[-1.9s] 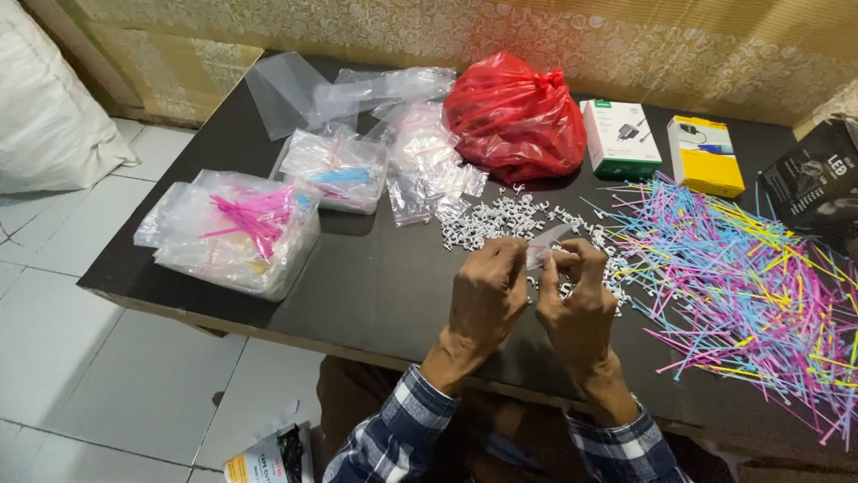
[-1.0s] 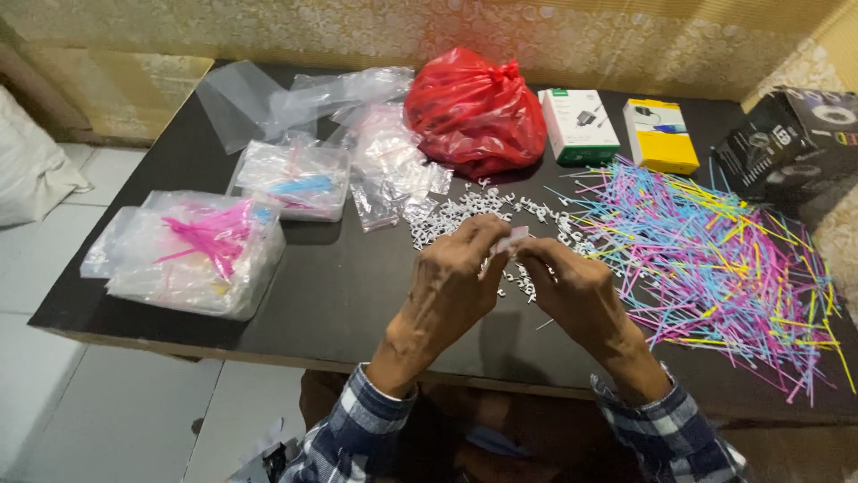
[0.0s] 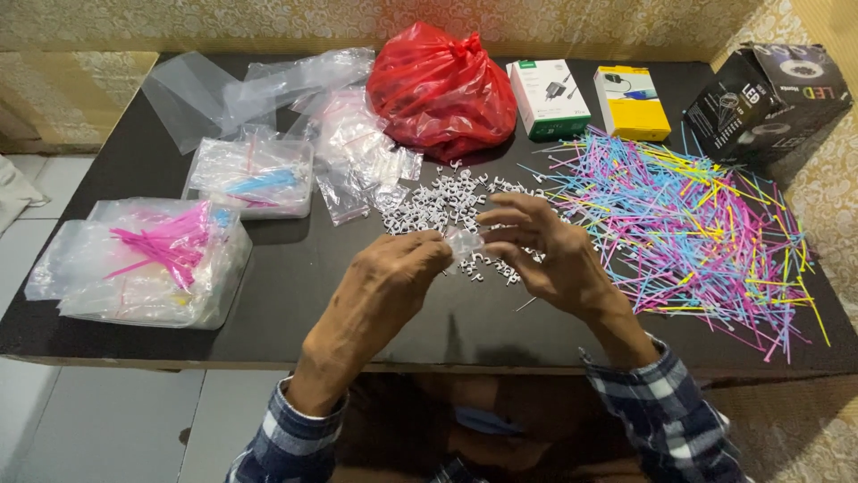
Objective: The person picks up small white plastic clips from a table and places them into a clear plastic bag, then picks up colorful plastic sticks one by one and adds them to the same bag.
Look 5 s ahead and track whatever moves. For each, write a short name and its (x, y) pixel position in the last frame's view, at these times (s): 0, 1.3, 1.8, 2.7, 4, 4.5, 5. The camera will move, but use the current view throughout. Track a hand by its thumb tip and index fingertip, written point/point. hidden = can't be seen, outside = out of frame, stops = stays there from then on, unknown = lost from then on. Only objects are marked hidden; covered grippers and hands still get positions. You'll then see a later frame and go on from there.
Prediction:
small clear zip bag: (463, 244) (432, 240) (439, 239) (440, 243) (457, 237) (476, 234) (489, 226)
small white plastic clip: hidden hidden hidden (470, 240) (467, 222) (480, 221) (489, 212)
left hand: (445, 257)/(453, 261) (418, 263)/(416, 258) (424, 260)/(423, 257) (424, 262)/(423, 260) (446, 254)/(447, 248) (468, 252)/(467, 246) (483, 240)/(486, 234)
right hand: (490, 245)/(487, 197) (476, 256)/(468, 253) (468, 243)/(463, 236) (474, 246)/(473, 240) (472, 229)/(469, 217) (479, 228)/(479, 213) (504, 221)/(485, 212)

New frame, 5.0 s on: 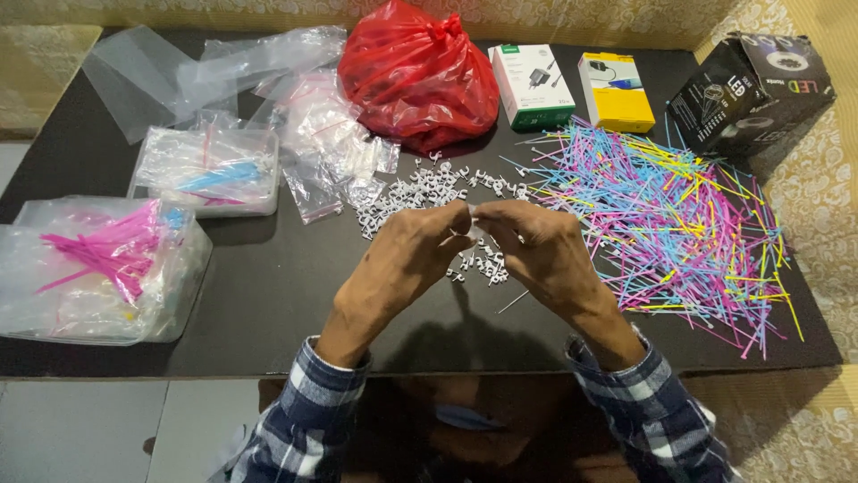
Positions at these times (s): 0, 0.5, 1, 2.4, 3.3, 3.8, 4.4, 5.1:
small clear zip bag: (473, 225) (484, 230) (478, 192) (447, 195) (443, 205) (434, 209) (439, 216) (439, 218)
small white plastic clip: hidden hidden (479, 222) (491, 195) (445, 195) hidden hidden hidden
left hand: (467, 241)/(470, 235) (483, 242)/(482, 234) (471, 207)/(467, 200) (440, 213)/(436, 206) (443, 227)/(438, 214) (428, 229)/(421, 218) (428, 235)/(424, 227) (428, 236)/(423, 230)
right hand: (488, 220)/(468, 211) (496, 222)/(475, 209) (493, 230)/(477, 215) (495, 197)/(491, 187) (460, 205)/(448, 205) (520, 258)/(516, 238) (491, 255)/(485, 249) (481, 242)/(484, 225)

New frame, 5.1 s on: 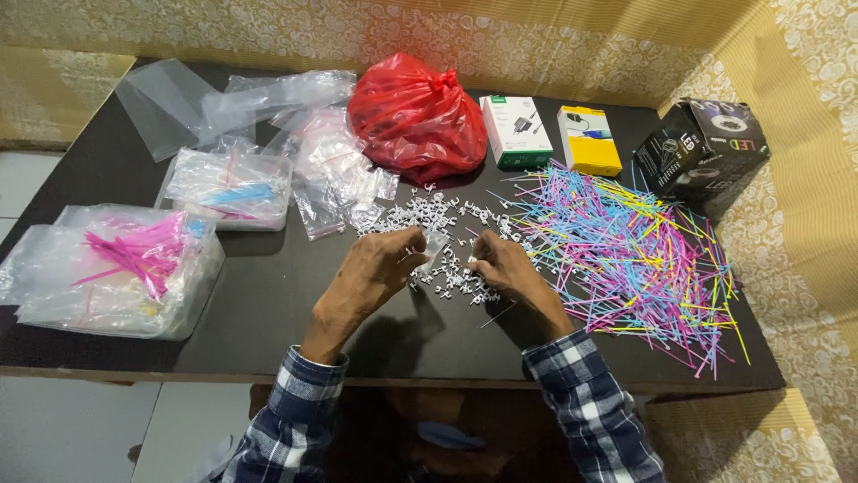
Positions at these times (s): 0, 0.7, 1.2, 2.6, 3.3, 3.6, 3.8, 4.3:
small clear zip bag: (434, 246) (442, 245) (443, 247) (446, 248) (447, 249) (449, 249) (447, 249) (463, 254)
left hand: (424, 261)/(419, 255) (432, 263)/(429, 256) (434, 264)/(431, 257) (436, 264)/(433, 258) (437, 267)/(433, 261) (438, 269)/(434, 262) (438, 267)/(434, 260) (452, 273)/(450, 268)
right hand: (470, 270)/(474, 255) (479, 291)/(477, 275) (487, 268)/(487, 255) (487, 266)/(487, 251) (485, 274)/(482, 265) (478, 272)/(476, 268) (485, 267)/(482, 261) (470, 256)/(463, 239)

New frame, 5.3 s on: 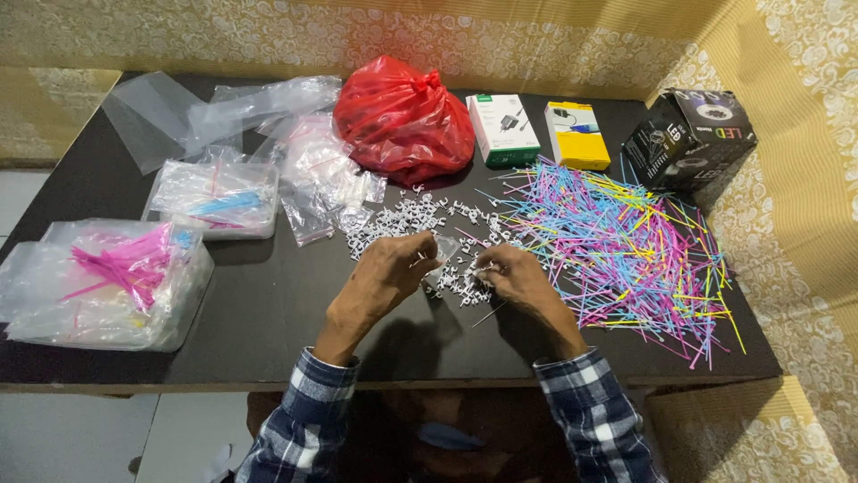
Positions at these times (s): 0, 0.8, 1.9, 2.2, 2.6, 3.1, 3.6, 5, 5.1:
small clear zip bag: (445, 250) (443, 246) (455, 251) (448, 249) (449, 249) (453, 253) (451, 240) (211, 263) (174, 272)
left hand: (435, 269)/(431, 263) (434, 264)/(433, 260) (446, 271)/(443, 266) (439, 266)/(438, 263) (440, 268)/(436, 264) (452, 267)/(446, 264) (449, 259)/(440, 255) (166, 277)/(165, 278) (116, 280)/(111, 285)
right hand: (481, 279)/(478, 268) (499, 288)/(490, 278) (463, 249)/(449, 230) (500, 255)/(489, 244) (492, 261)/(492, 252) (459, 247)/(452, 242) (450, 261)/(458, 228) (220, 270)/(237, 240) (171, 276)/(195, 244)

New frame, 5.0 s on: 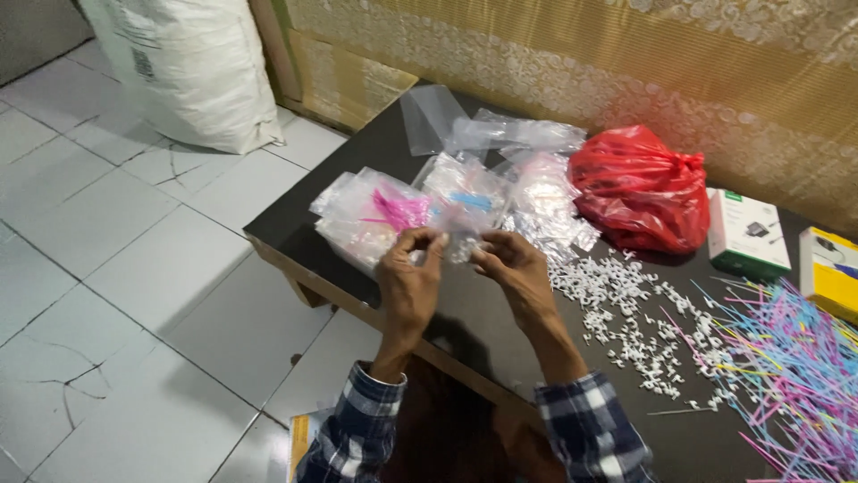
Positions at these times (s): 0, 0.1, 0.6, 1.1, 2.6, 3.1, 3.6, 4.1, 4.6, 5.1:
small clear zip bag: (460, 241) (432, 236) (396, 235) hidden hidden (402, 224) stops
long clear plastic bag: (530, 134) (530, 134) (530, 134) (530, 134) (530, 134) (530, 134) (530, 134) (528, 139) (540, 139) (620, 174)
left hand: (444, 238)/(441, 239) (410, 225)/(406, 228) (373, 214)/(364, 216) (367, 224)/(361, 211) (436, 192)/(430, 174) (523, 171)/(527, 149) (550, 177)/(557, 142) (550, 170)/(549, 164) (563, 167)/(565, 166) (624, 195)/(622, 189)
right hand: (471, 250)/(482, 232) (439, 238)/(452, 223) (408, 230)/(407, 209) (388, 259)/(401, 222) (448, 217)/(461, 181) (540, 190)/(557, 160) (568, 191)/(565, 170) (550, 204)/(572, 165) (559, 209)/(584, 161) (629, 191)/(633, 186)

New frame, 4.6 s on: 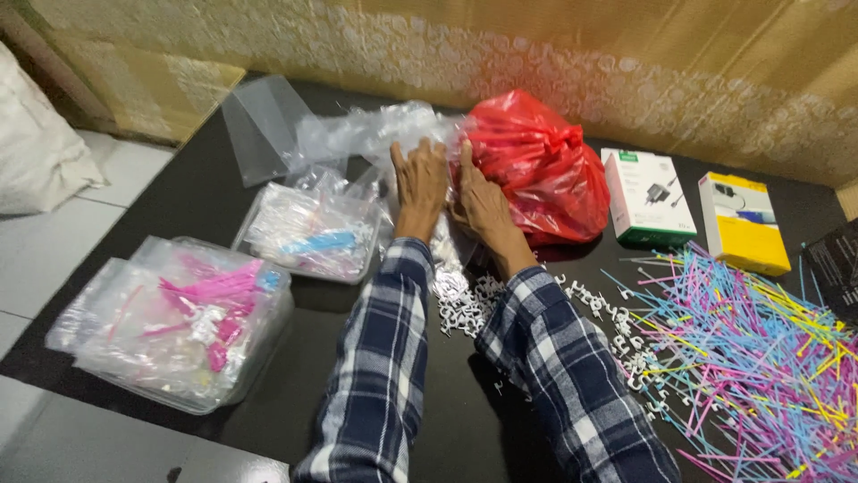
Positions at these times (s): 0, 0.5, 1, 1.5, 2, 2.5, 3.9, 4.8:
long clear plastic bag: (402, 134) (500, 172) (579, 264) (627, 403) (624, 422) outside (490, 471) (484, 406)
left hand: (440, 163)/(441, 161) (511, 195)/(507, 188) (511, 252)/(519, 238) (524, 329)/(516, 319) (512, 297)/(509, 292) (623, 457)/(598, 448) (476, 432)/(485, 429) (473, 415)/(477, 386)
right hand: (453, 207)/(466, 145) (519, 182)/(521, 176) (622, 251)/(625, 239) (711, 347)/(701, 339) (699, 396)/(692, 400) (621, 419)/(606, 432) (554, 439)/(575, 434) outside/(503, 452)

